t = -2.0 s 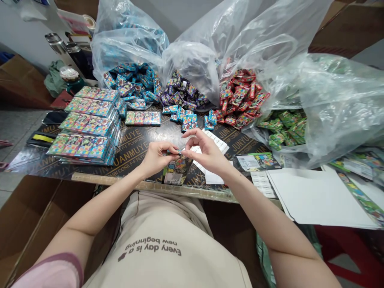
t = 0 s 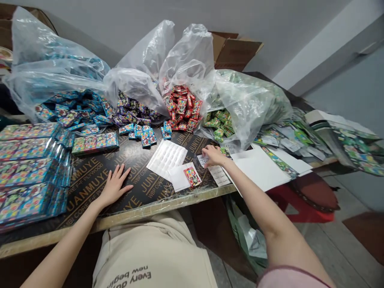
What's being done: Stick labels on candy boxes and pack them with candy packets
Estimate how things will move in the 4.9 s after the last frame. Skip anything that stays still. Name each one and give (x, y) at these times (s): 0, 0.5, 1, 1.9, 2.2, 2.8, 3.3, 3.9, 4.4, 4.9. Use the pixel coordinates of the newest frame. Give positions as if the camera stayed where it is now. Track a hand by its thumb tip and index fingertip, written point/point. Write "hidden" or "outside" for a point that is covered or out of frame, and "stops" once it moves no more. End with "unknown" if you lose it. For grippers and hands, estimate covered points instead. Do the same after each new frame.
printed candy sleeve with barcode label: (211, 158) (201, 138) (104, 192) (106, 203) (110, 209) (110, 208) (106, 200) (106, 199) (116, 188) (127, 169)
left hand: (131, 183)/(130, 169) (119, 172)/(126, 169) (110, 181)/(135, 179) (121, 199)/(136, 182) (127, 201)/(137, 188) (132, 206)/(139, 187) (122, 197)/(137, 188) (125, 187)/(133, 186) (124, 174)/(123, 186) (131, 179)/(135, 173)
right hand: (207, 167)/(205, 157) (197, 134)/(199, 134) (121, 199)/(112, 192) (126, 182)/(137, 172) (130, 194)/(124, 181) (127, 179)/(134, 168) (121, 194)/(130, 190) (127, 177)/(125, 163) (127, 174)/(129, 168) (140, 182)/(141, 177)

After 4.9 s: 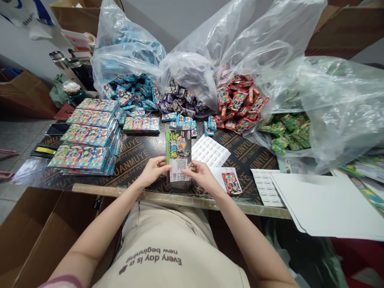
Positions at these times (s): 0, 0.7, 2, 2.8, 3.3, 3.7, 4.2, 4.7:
printed candy sleeve with barcode label: (179, 157) (185, 162) (183, 179) (158, 157) (150, 166) (150, 166) (154, 168) (160, 166)
blue candy packet: (190, 127) (190, 127) (190, 127) (191, 131) (175, 145) (173, 175) (182, 172) (180, 169)
left hand: (174, 167)/(175, 162) (177, 175)/(176, 170) (178, 167)/(177, 164) (138, 148)/(136, 147) (169, 155)/(164, 148) (175, 163)/(169, 153) (162, 180)/(171, 157) (165, 179)/(169, 152)
right hand: (181, 172)/(180, 167) (186, 167)/(185, 159) (188, 164)/(186, 163) (186, 144)/(190, 125) (173, 155)/(180, 130) (177, 186)/(176, 161) (180, 183)/(184, 163) (181, 177)/(186, 156)

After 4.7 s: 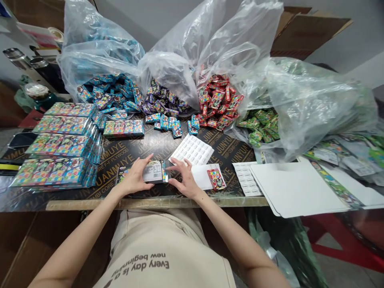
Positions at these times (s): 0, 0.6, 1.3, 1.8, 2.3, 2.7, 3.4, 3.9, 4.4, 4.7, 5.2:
printed candy sleeve with barcode label: (143, 172) (144, 174) (144, 170) (143, 171) (141, 175) (141, 175) (141, 175) (143, 174) (145, 174) (143, 176) (138, 178)
purple candy packet: hidden hidden hidden (177, 102) (161, 144) (162, 166) (159, 180) (171, 174) hidden hidden hidden
red candy packet: hidden hidden hidden hidden hidden hidden hidden hidden hidden (220, 120) (175, 166)
clear plastic bag of purple candy packets: (168, 79) (169, 76) (175, 69) (173, 78) stops
left hand: (152, 183)/(153, 155) (154, 184)/(159, 160) (153, 183)/(160, 163) (153, 182)/(160, 163) (153, 159)/(157, 155) (158, 169)/(155, 164) (160, 176)/(163, 171) (152, 184)/(155, 158) (154, 182)/(154, 156) (154, 183)/(155, 159) (171, 170)/(170, 169)
right hand: (167, 179)/(170, 158) (178, 111)/(180, 97) (188, 65)/(196, 59) (171, 104)/(176, 96) (162, 133)/(159, 128) (167, 168)/(171, 159) (162, 194)/(160, 169) (171, 182)/(171, 162) (176, 164)/(176, 150) (214, 125)/(212, 120) (181, 158)/(177, 155)

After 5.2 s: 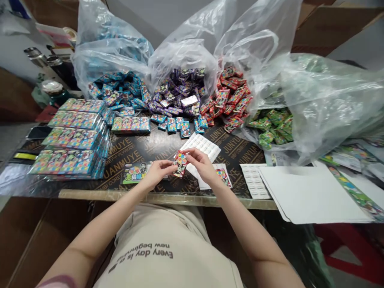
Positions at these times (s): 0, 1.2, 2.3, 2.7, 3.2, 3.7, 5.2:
printed candy sleeve with barcode label: (144, 173) (144, 173) (143, 173) (139, 169) (136, 172) (136, 172) (148, 173)
red candy packet: (180, 163) (163, 176) hidden hidden hidden hidden hidden
green candy packet: hidden hidden hidden (248, 141) (175, 183) (171, 168) (170, 171)
left hand: (176, 167)/(175, 166) (165, 173)/(160, 152) (152, 177)/(152, 155) (149, 174)/(148, 154) (176, 187)/(175, 182) (166, 177)/(162, 174) (152, 182)/(152, 150)
right hand: (187, 155)/(183, 152) (168, 186)/(165, 162) (238, 136)/(252, 126) (256, 145)/(254, 140) (186, 182)/(180, 171) (165, 181)/(176, 156) (168, 182)/(172, 154)

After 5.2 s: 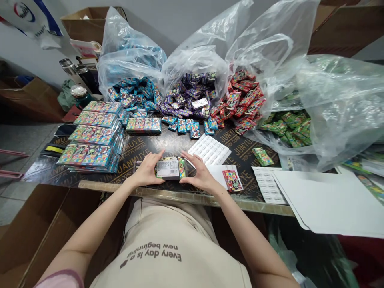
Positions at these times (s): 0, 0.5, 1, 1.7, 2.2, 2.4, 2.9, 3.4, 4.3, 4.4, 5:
printed candy sleeve with barcode label: (161, 168) (177, 168) (177, 169) (181, 170) (178, 169) (181, 172) (182, 172) (179, 173) (179, 173) (178, 173) (165, 162)
left hand: (163, 178)/(165, 147) (167, 152)/(172, 155) (173, 150)/(173, 149) (177, 153)/(176, 156) (176, 153)/(181, 153) (178, 155)/(183, 155) (179, 157)/(185, 157) (176, 159)/(178, 162) (177, 160)/(174, 162) (176, 159)/(174, 161) (158, 153)/(158, 140)
right hand: (180, 178)/(184, 151) (186, 142)/(186, 141) (189, 148)/(189, 146) (188, 151)/(188, 152) (225, 157)/(222, 153) (233, 163)/(230, 162) (239, 163)/(238, 166) (176, 156)/(184, 156) (178, 155)/(182, 148) (180, 153)/(182, 148) (214, 156)/(218, 144)

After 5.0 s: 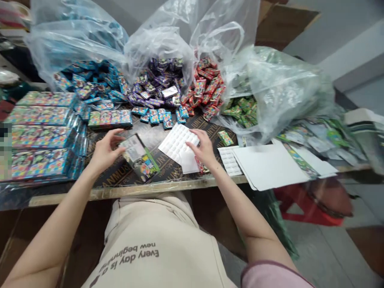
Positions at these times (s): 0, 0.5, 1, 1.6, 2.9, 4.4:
printed candy sleeve with barcode label: (139, 157) (132, 157) (152, 163) (148, 167) (150, 167) (153, 167)
left hand: (130, 149)/(128, 134) (143, 171)/(150, 157) (148, 149)/(143, 142) (147, 151)/(144, 151) (145, 157)/(149, 158) (149, 157)/(150, 159)
right hand: (186, 144)/(188, 132) (199, 152)/(199, 154) (191, 146)/(195, 138) (158, 148)/(160, 131) (164, 154)/(167, 137) (166, 155)/(173, 138)

